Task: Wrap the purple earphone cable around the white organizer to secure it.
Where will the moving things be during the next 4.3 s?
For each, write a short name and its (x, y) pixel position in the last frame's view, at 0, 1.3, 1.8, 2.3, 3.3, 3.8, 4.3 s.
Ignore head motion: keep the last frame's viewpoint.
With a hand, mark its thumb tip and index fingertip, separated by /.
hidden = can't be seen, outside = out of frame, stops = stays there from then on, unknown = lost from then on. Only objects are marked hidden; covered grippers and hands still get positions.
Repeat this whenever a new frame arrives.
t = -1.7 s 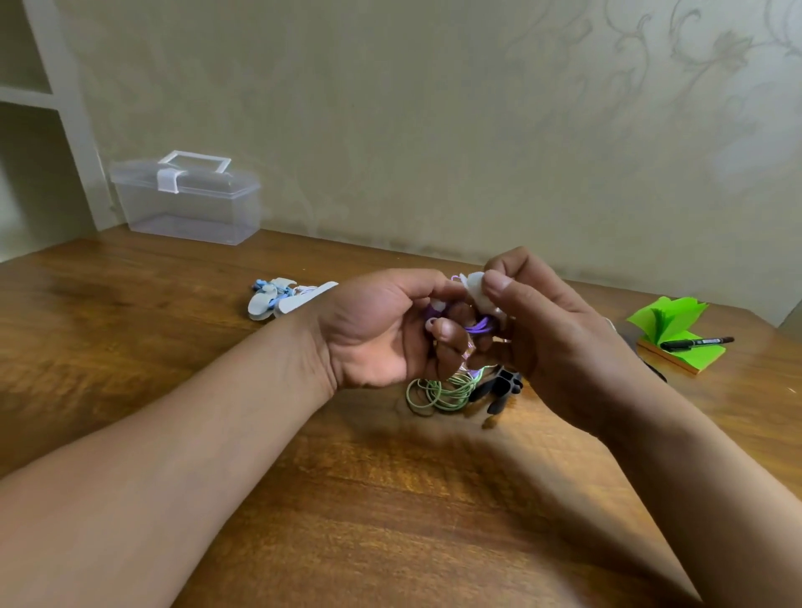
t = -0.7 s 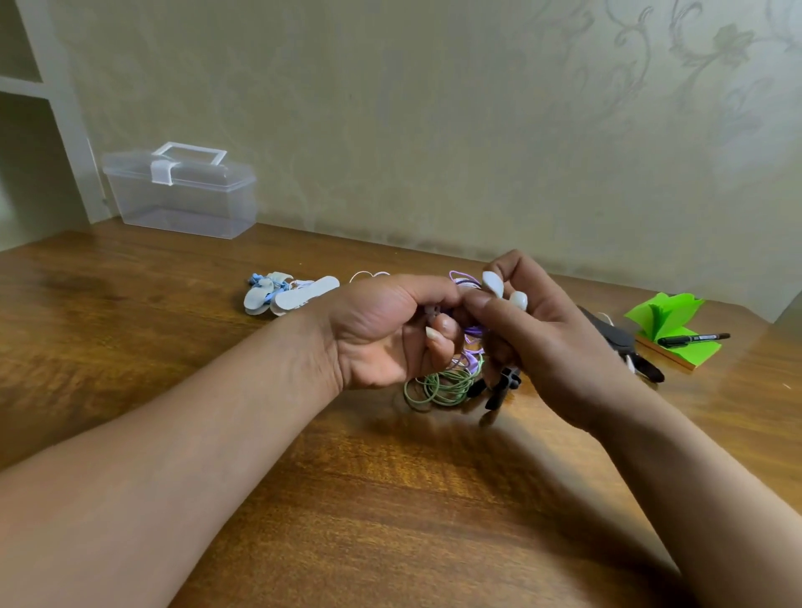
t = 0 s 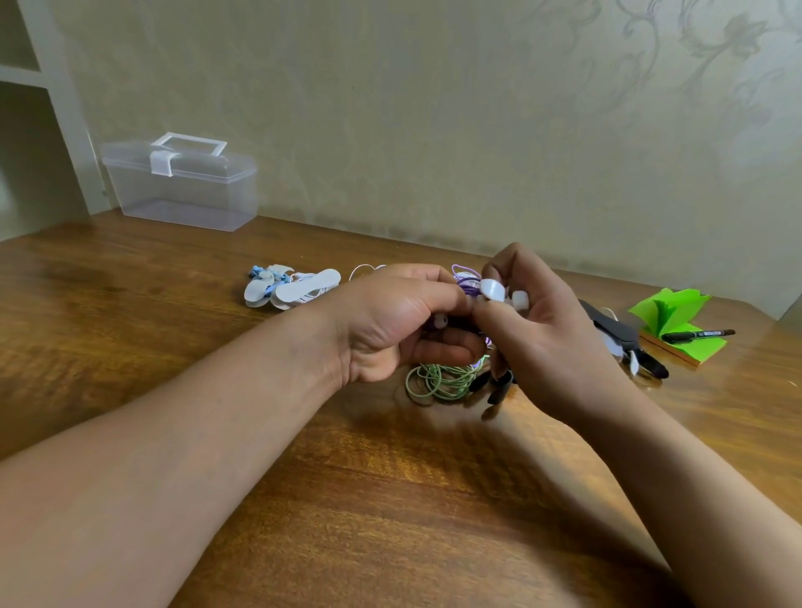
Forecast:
dark purple earphone: (466, 288) (477, 288) (474, 290) (472, 298) (468, 284) (469, 272) (473, 293)
white cable organizer: (501, 295) (490, 270) (486, 269) (478, 272) (471, 271) (460, 278) (453, 285)
left hand: (476, 306)/(479, 301) (461, 258)/(470, 276) (449, 262)/(487, 279) (484, 238)/(510, 273) (458, 272)/(461, 249) (470, 280)/(476, 262) (469, 288)/(482, 273)
right hand: (474, 300)/(490, 306) (501, 286)/(495, 264) (513, 281)/(494, 265) (508, 278)/(487, 270) (484, 311)/(481, 306) (475, 308)/(469, 310) (500, 297)/(488, 291)

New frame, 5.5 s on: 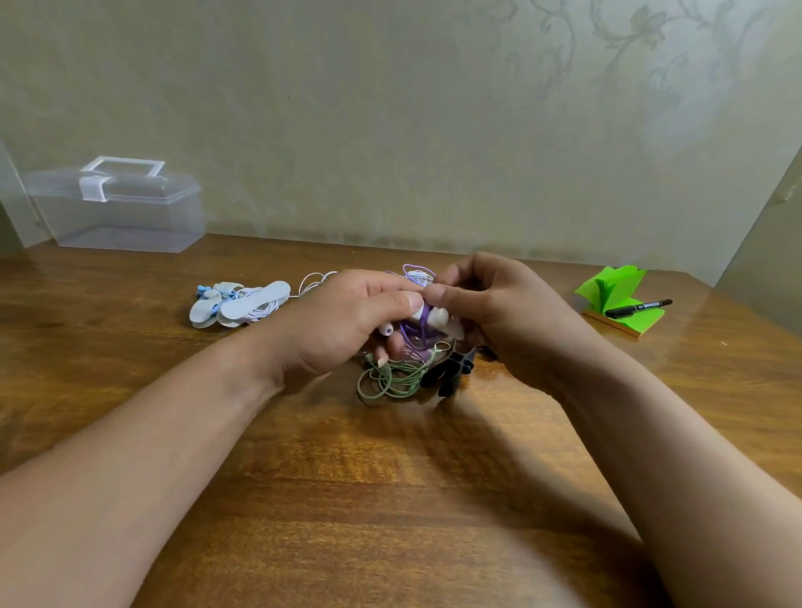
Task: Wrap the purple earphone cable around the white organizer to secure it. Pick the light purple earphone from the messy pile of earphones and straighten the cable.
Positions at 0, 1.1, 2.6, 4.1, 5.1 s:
dark purple earphone: (420, 328) hidden (219, 285) stops
white cable organizer: (435, 318) hidden (240, 276) stops
light purple earphone: hidden (372, 303) (362, 254) (318, 213) (383, 257)
left hand: (414, 305)/(431, 315) (302, 259)/(306, 263) (340, 240)/(337, 250) (300, 203)/(299, 213) (375, 257)/(402, 253)
right hand: (430, 288)/(440, 293) (415, 280)/(421, 306) (469, 277)/(464, 296) (433, 296)/(430, 295) (458, 241)/(461, 252)

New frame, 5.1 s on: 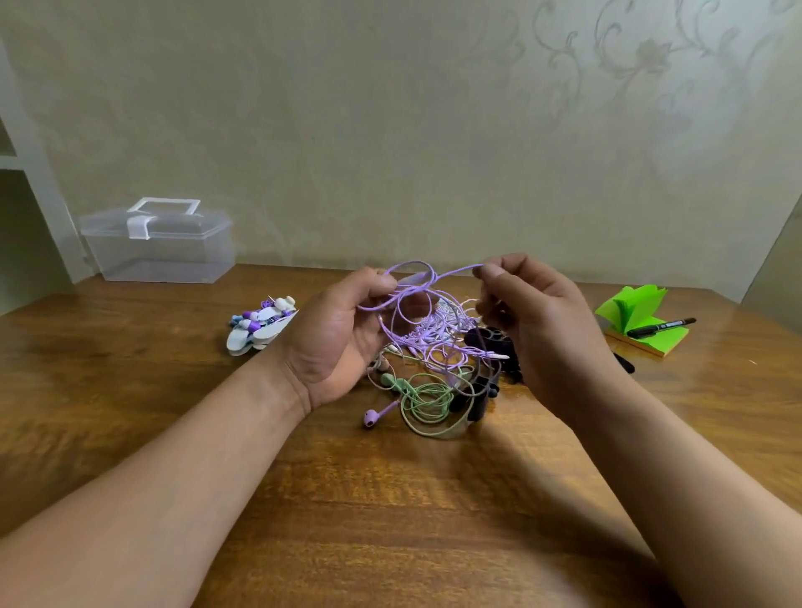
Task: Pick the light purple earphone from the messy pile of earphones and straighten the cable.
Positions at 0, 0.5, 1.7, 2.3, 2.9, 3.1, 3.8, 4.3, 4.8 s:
light purple earphone: (409, 288) (450, 300) (443, 297) (412, 275) (413, 289) (431, 299) (497, 367) (406, 260) (417, 313)
left hand: (402, 289)/(427, 284) (431, 292)/(425, 307) (457, 334)/(444, 331) (377, 260)/(377, 289) (386, 279)/(381, 298) (401, 262)/(378, 317) (508, 396)/(512, 390) (403, 261)/(417, 282) (430, 318)/(424, 326)
right hand: (479, 271)/(483, 282) (538, 238)/(539, 248) (451, 284)/(450, 285) (492, 281)/(497, 284) (583, 218)/(576, 241) (565, 210)/(545, 247) (577, 192)/(545, 231) (500, 271)/(503, 304) (434, 310)/(424, 349)

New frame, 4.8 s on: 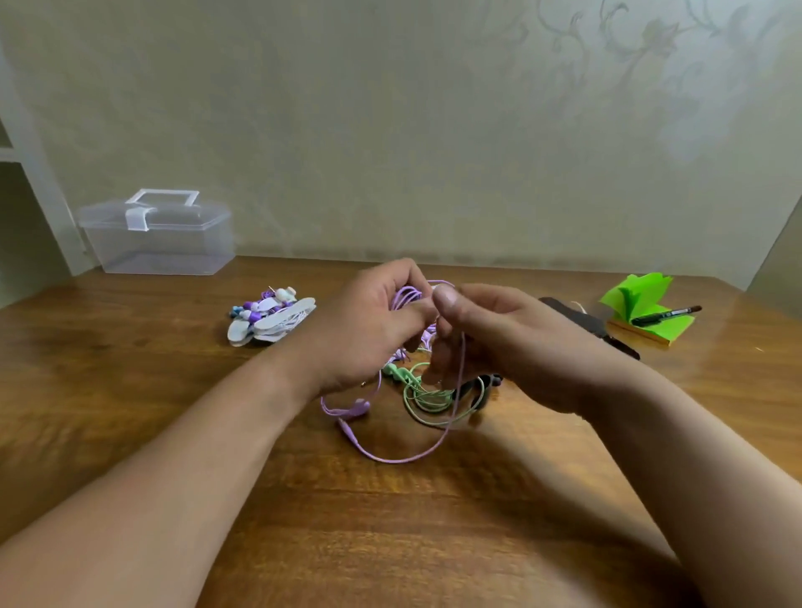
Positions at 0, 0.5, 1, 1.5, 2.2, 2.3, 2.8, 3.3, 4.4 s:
light purple earphone: (420, 301) (446, 326) (440, 289) (408, 311) (454, 274) (432, 262) (461, 319) (455, 302) (442, 278)
left hand: (433, 305)/(427, 314) (414, 273)/(416, 291) (413, 276)/(414, 278) (342, 231)/(336, 247) (399, 244)/(392, 269) (353, 207)/(366, 242) (437, 280)/(396, 253) (429, 294)/(427, 297) (422, 283)/(419, 289)
right hand: (437, 296)/(427, 337) (514, 234)/(540, 265) (506, 242)/(537, 261) (520, 231)/(515, 233) (567, 205)/(551, 212) (564, 208)/(550, 216) (568, 202)/(553, 214) (487, 282)/(473, 272) (458, 284)/(461, 286)

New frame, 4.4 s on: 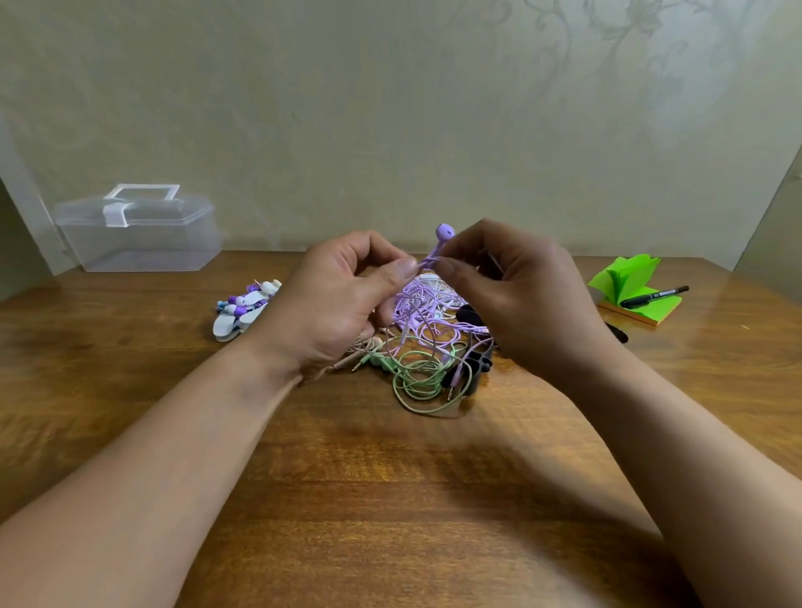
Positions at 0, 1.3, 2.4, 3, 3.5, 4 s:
light purple earphone: (426, 265) (417, 278) (421, 293) (421, 300) (410, 285) (405, 283)
left hand: (407, 270)/(404, 277) (411, 282)/(396, 287) (417, 296)/(414, 262) (409, 286)/(422, 280) (407, 271)/(409, 265) (399, 272)/(396, 291)
right hand: (443, 270)/(446, 272) (430, 279)/(435, 293) (435, 284)/(429, 280) (431, 286)/(433, 283) (438, 282)/(432, 282) (465, 265)/(454, 261)

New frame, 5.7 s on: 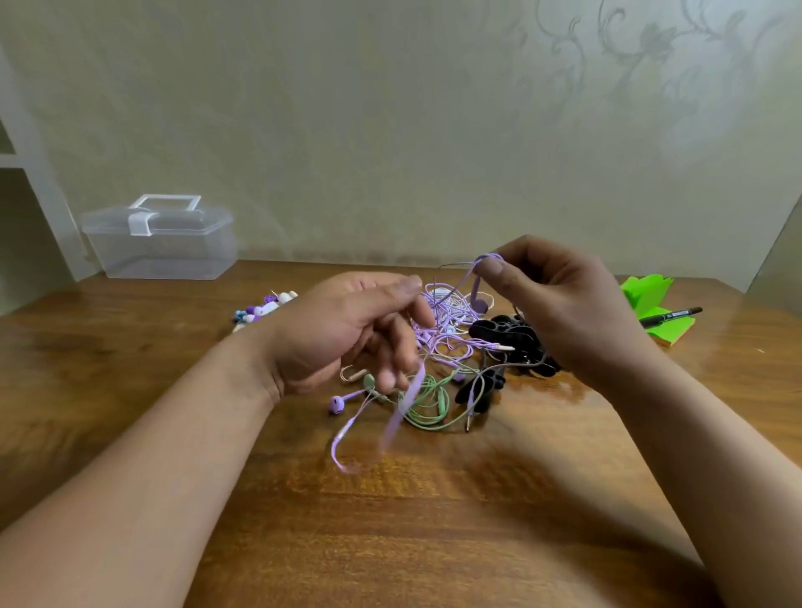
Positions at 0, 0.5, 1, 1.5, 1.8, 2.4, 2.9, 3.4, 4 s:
light purple earphone: (445, 295) (447, 303) (426, 250) (452, 302) (443, 294) (439, 289) (433, 281) (422, 292) (437, 308)
left hand: (421, 289)/(425, 323) (437, 298)/(432, 308) (354, 226)/(330, 258) (440, 297)/(439, 302) (446, 287)/(434, 311) (424, 277)/(427, 298) (411, 268)/(419, 282) (405, 288)/(391, 294) (438, 300)/(434, 304)
right hand: (490, 262)/(486, 279) (459, 284)/(454, 308) (506, 254)/(495, 272) (467, 282)/(465, 302) (466, 282)/(450, 291) (468, 286)/(472, 300) (461, 292)/(460, 295) (461, 294)/(451, 297) (453, 300)/(454, 289)

